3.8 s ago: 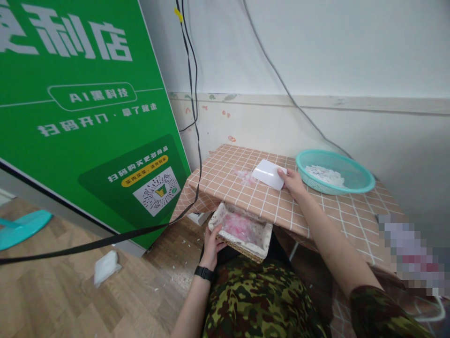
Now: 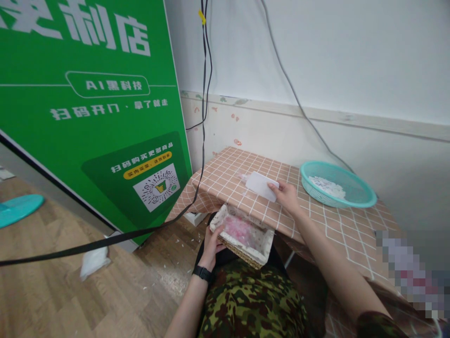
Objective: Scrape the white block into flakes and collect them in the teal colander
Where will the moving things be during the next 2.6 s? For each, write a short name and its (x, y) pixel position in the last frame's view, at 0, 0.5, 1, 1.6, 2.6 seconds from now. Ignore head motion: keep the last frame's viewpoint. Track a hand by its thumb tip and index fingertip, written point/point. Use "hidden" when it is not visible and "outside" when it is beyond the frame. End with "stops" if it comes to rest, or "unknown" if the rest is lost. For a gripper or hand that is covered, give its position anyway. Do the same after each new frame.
white plastic scraper: (262, 185) (254, 187) (269, 188) (266, 184) (271, 192)
right hand: (271, 184)/(272, 191) (264, 185)/(268, 194) (280, 189)/(281, 195) (275, 183)/(277, 190) (281, 189)/(287, 197)

